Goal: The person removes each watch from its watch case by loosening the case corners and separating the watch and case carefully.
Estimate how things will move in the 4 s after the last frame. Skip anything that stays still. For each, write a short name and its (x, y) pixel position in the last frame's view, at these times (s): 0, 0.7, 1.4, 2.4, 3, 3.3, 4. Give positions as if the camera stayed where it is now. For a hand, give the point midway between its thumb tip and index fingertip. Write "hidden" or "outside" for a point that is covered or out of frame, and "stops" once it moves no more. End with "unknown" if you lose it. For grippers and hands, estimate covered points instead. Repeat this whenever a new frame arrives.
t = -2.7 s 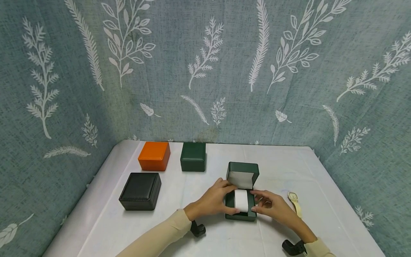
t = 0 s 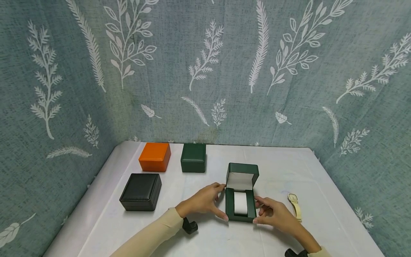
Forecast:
green watch box with white cushion: (241, 195) (243, 193) (255, 175) (275, 163) (280, 162) stops
left hand: (221, 200) (226, 199) (237, 180) (259, 170) (265, 169) (265, 167) (267, 170)
right hand: (248, 207) (248, 204) (259, 187) (279, 173) (284, 172) stops

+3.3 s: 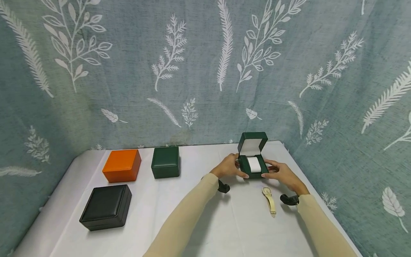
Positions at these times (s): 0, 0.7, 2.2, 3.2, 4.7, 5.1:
left hand: (238, 164) (241, 167) (217, 179) (200, 204) (152, 159) (151, 157)
right hand: (257, 167) (256, 165) (243, 173) (219, 202) (195, 182) (185, 177)

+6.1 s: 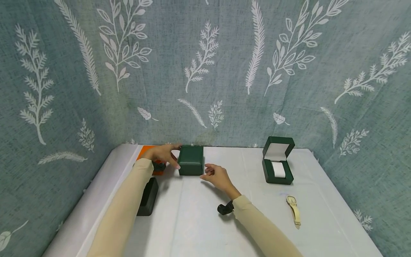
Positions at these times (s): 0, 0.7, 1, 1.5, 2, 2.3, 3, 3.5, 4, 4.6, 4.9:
green watch box: (191, 161) (191, 161) (191, 161) (193, 162) (200, 166) (206, 170) (217, 180) (223, 191) (228, 199) (229, 204) (230, 205)
left hand: (178, 154) (178, 155) (178, 155) (179, 157) (185, 160) (192, 165) (201, 175) (206, 186) (211, 193) (214, 199) (214, 199)
right hand: (197, 170) (195, 168) (195, 167) (197, 169) (203, 174) (210, 179) (222, 190) (229, 201) (234, 209) (236, 214) (237, 216)

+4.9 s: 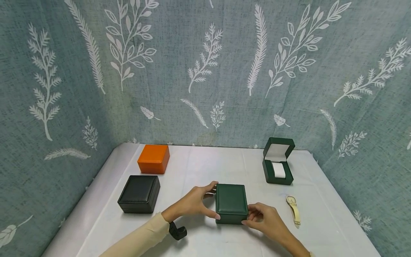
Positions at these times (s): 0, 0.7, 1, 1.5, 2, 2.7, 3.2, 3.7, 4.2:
right hand: (238, 214) (239, 201) (237, 200) (235, 200) (235, 200) (235, 197) (236, 192) (236, 188) (237, 182)

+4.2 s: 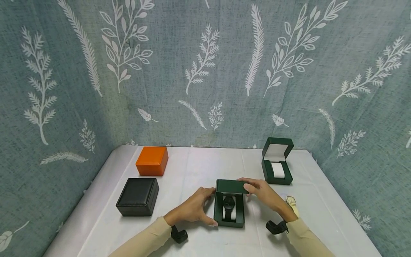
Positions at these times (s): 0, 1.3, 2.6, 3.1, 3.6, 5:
left hand: (212, 205) (211, 205) (212, 205) (211, 203) (216, 204) (221, 205)
right hand: (236, 183) (241, 189) (235, 205) stops

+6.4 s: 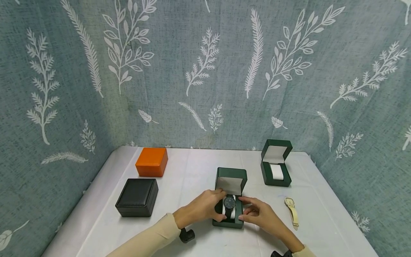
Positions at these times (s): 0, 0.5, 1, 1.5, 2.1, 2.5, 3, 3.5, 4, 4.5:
right hand: (234, 206) (233, 206) (233, 206) (234, 206) (229, 202) (227, 202) stops

